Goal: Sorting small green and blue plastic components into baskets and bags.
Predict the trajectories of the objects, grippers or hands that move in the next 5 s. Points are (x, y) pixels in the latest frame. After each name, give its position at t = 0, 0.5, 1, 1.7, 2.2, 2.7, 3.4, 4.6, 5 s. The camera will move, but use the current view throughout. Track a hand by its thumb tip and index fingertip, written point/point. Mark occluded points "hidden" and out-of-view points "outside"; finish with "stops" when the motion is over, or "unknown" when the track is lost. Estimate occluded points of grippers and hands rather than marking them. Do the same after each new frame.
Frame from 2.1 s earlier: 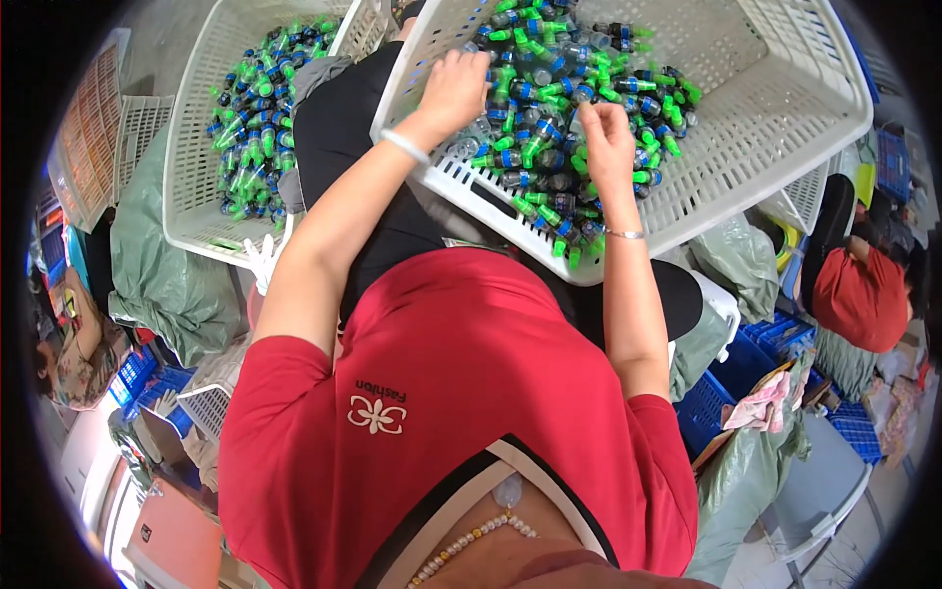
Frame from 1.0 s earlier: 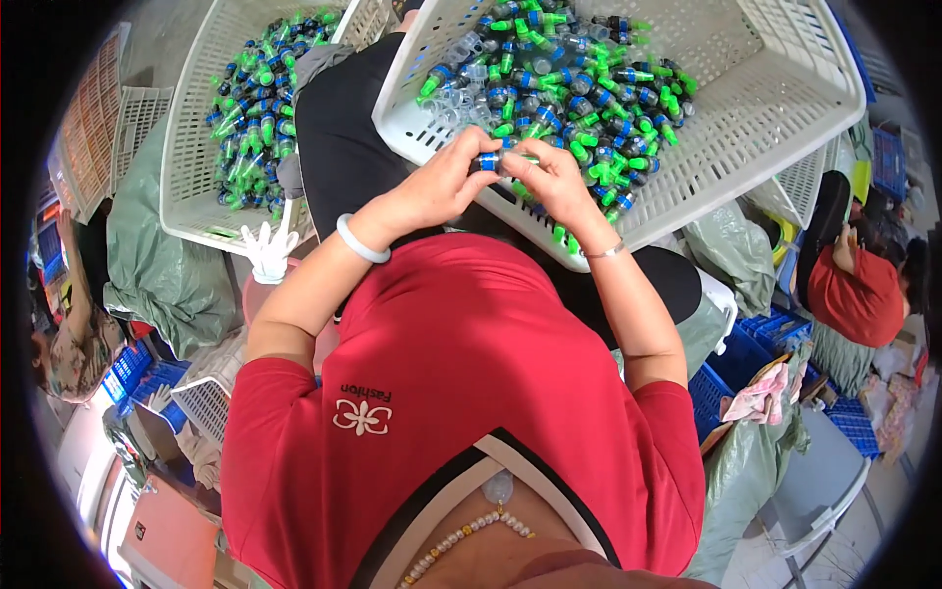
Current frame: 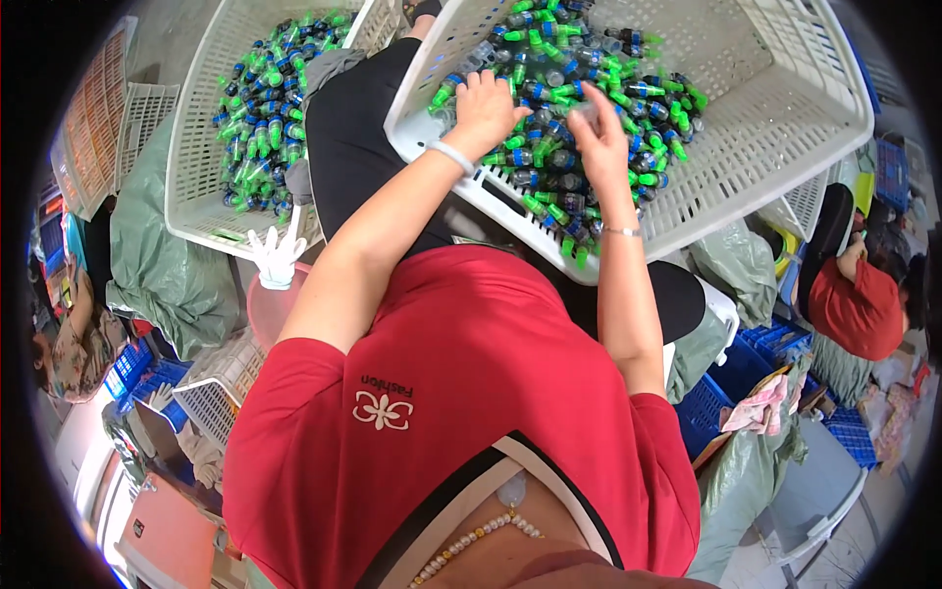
green and blue plastic component: hidden (547, 157) (545, 185) (341, 101) hidden hidden hidden hidden hidden
clear plastic cap: (584, 113) (567, 160) (566, 189) hidden hidden hidden hidden hidden hidden
green and blue plastic component: hidden hidden hidden hidden hidden (533, 131) (536, 186) hidden hidden
clear plastic cap: hidden hidden hidden hidden hidden (557, 134) (550, 186) hidden hidden
green and blue plastic component: hidden hidden hidden hidden hidden hidden hidden (534, 95) (547, 119)
clear plastic cap: hidden hidden hidden hidden hidden hidden hidden (531, 131) (584, 132)
left hand: (511, 104)/(501, 90) (552, 175)/(556, 143) (548, 202)/(547, 173) (379, 120)/(383, 95) (522, 131)/(549, 122) (541, 130)/(535, 123) (538, 145)/(534, 130) (516, 100)/(523, 86) (537, 131)/(541, 106)
right hand: (567, 115)/(583, 95) (579, 154)/(578, 147) (557, 182)/(551, 181) (584, 148)/(587, 138) (551, 109)/(553, 102) (573, 128)/(575, 119) (543, 191)/(554, 173) (537, 132)/(540, 123) (587, 128)/(595, 128)

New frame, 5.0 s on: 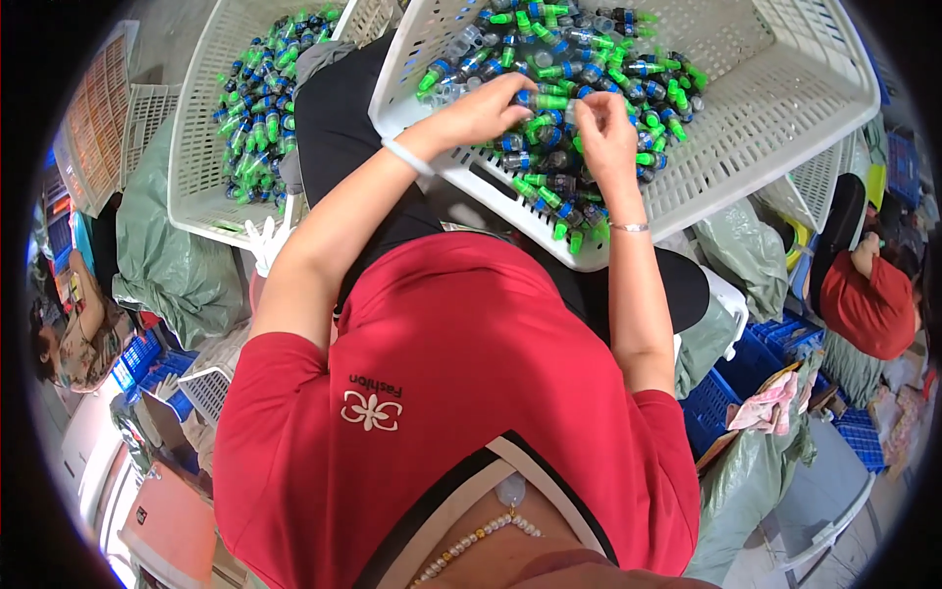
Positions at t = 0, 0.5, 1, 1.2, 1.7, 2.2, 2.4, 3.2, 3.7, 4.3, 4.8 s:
green and blue plastic component: (536, 100) (531, 162) (508, 154) (487, 175) hidden hidden hidden hidden hidden hidden hidden
clear plastic cap: (573, 110) (552, 131) (526, 157) hidden hidden hidden hidden hidden hidden hidden hidden
green and blue plastic component: hidden hidden hidden hidden hidden hidden hidden (519, 140) (491, 171) (392, 128) hidden
clear plastic cap: hidden hidden hidden hidden hidden (509, 76) (553, 90) (538, 143) (508, 172) (409, 121) hidden
left hand: (525, 112)/(530, 87) (535, 172)/(535, 143) (504, 173)/(515, 141) (485, 192)/(495, 160) (364, 119)/(360, 97) (453, 78)/(453, 68) (452, 73)/(453, 62) (507, 153)/(512, 127) (483, 188)/(500, 156) (383, 144)/(379, 114) (447, 89)/(451, 70)
right hand: (575, 105)/(585, 106) (540, 132)/(546, 145) (518, 170)/(527, 153) (496, 176)/(497, 179) (437, 104)/(453, 75) (498, 81)/(519, 61) (549, 92)/(564, 82) (532, 150)/(533, 127) (508, 179)/(521, 166) (462, 116)/(476, 122) (486, 97)/(500, 85)

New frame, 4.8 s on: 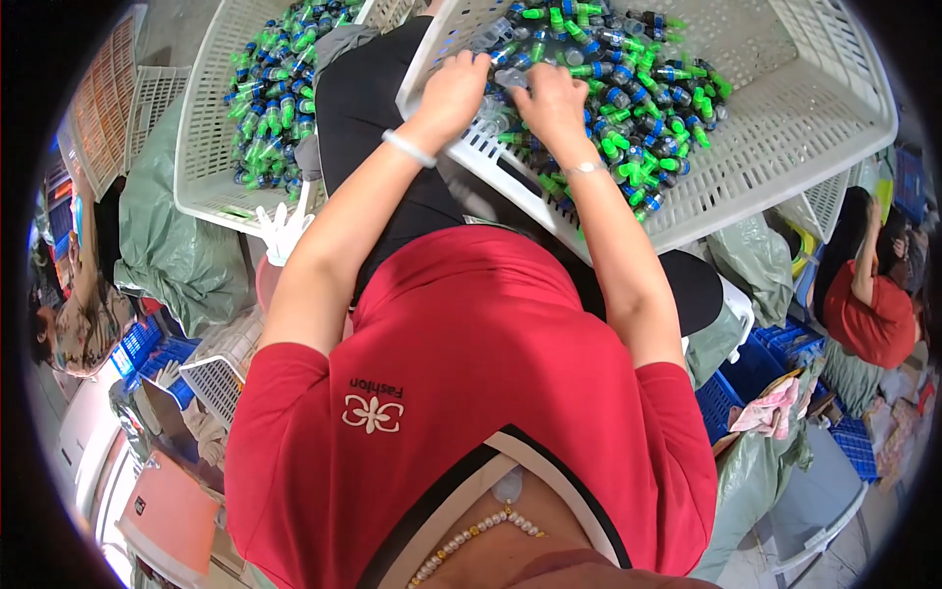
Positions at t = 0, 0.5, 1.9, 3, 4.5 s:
large white plastic basket: (648, 106) (648, 106) (648, 106) (672, 79) (665, 63)
green and blue plastic component: hidden (531, 99) (520, 161) hidden hidden
clear plastic cap: (512, 80) (579, 122) (542, 165) hidden hidden
left hand: (475, 81)/(480, 62) (522, 82)/(519, 70) (515, 178)/(523, 151) (454, 41)/(438, 28) (453, 50)/(438, 39)
right hand: (514, 91)/(529, 80) (583, 135)/(596, 121) (526, 188)/(539, 149) (539, 76)/(559, 27) (554, 5)/(564, 0)

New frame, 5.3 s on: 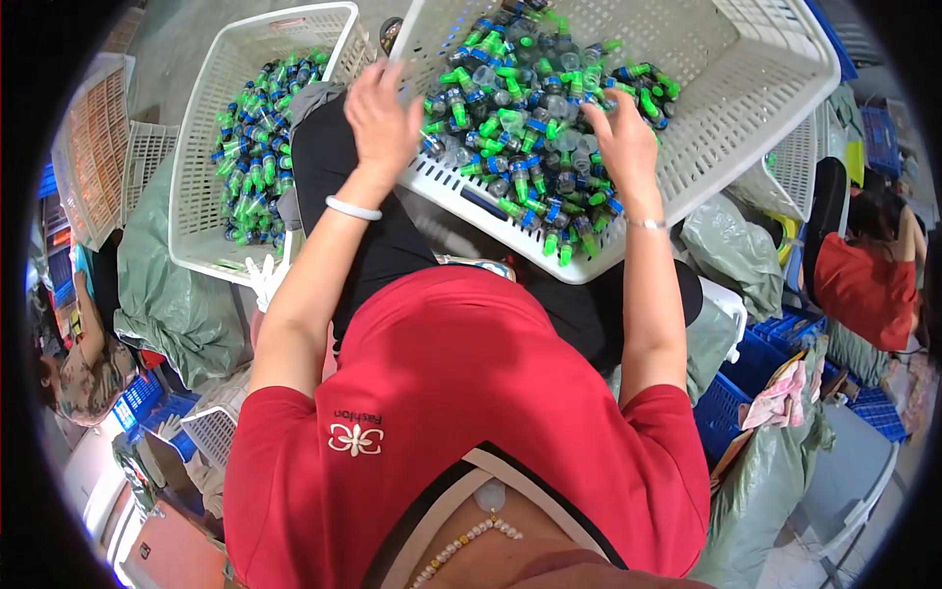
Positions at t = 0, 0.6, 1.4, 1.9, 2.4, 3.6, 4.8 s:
large white plastic basket: (611, 112) (597, 130) stops
green and blue plastic component: hidden hidden (567, 178) (537, 180) (419, 152) hidden hidden
clear plastic cap: hidden (596, 155) (582, 182) (554, 186) (440, 147) hidden hidden
green and blue plastic component: hidden hidden hidden hidden hidden (547, 171) (283, 141)
left hand: (425, 98)/(415, 74) (527, 125)/(533, 101) (578, 191)/(567, 175) (533, 191)/(537, 172) (412, 169)/(406, 142) (541, 160)/(535, 160) (316, 129)/(308, 122)
right hand: (584, 113)/(604, 99) (589, 165)/(605, 149) (601, 153)/(587, 165) (554, 189)/(558, 182) (521, 178)/(531, 156) (562, 179)/(568, 162) (564, 138)/(586, 122)

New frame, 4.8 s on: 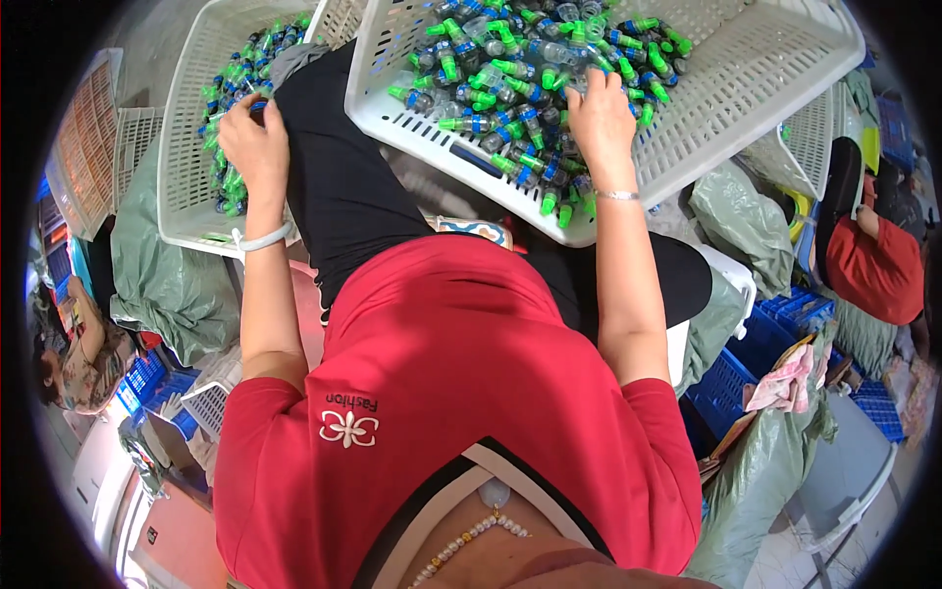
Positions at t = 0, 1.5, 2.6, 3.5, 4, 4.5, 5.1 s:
green and blue plastic component: hidden (502, 147) (473, 169) hidden hidden hidden hidden
green and blue plastic component: hidden hidden hidden hidden (495, 104) (497, 127) (465, 133)
clear plastic cap: hidden hidden hidden (529, 112) (514, 101) (510, 126) (478, 137)
left hand: (292, 90)/(284, 84) (493, 108)/(512, 95) (461, 152)/(487, 123) (444, 63)/(446, 48) (497, 105)/(494, 104) (499, 93)/(491, 85) (444, 113)/(442, 93)
right hand: (563, 91)/(587, 75) (509, 153)/(509, 131) (478, 157)/(484, 204) (526, 117)/(540, 102) (523, 103)/(528, 93) (515, 119)/(516, 120) (463, 144)/(470, 134)

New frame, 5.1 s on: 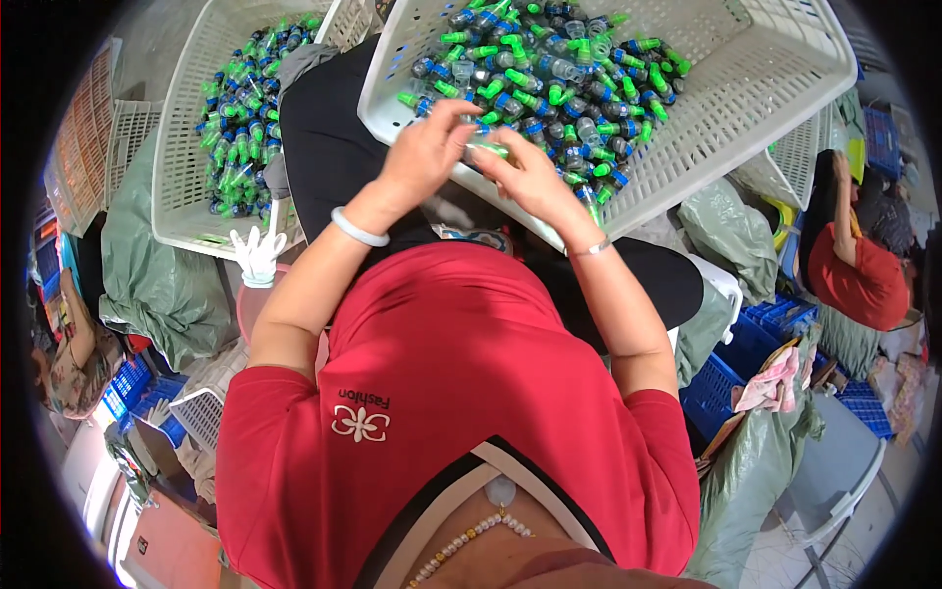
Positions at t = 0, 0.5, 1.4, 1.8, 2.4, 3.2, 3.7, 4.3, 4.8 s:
green and blue plastic component: hidden hidden hidden (496, 121) (464, 175) (446, 194) hidden hidden hidden
clear plastic cap: hidden hidden (552, 143) (530, 144) (483, 181) (461, 194) hidden hidden hidden
clear plastic cap: hidden hidden hidden hidden hidden hidden hidden (520, 99) (515, 124)
left hand: (464, 123)/(463, 103) (446, 98)/(447, 79) (463, 101)/(477, 91) (494, 122)/(494, 96) (452, 175)/(458, 155) (443, 205)/(447, 177) (299, 100)/(288, 81) (453, 84)/(455, 66) (484, 129)/(494, 116)
right hand: (480, 154)/(485, 145) (561, 80)/(580, 70) (541, 143)/(556, 131) (534, 151)/(544, 144) (475, 198)/(482, 171) (463, 166)/(450, 204) (475, 109)/(483, 103) (524, 98)/(527, 85) (505, 131)/(511, 105)

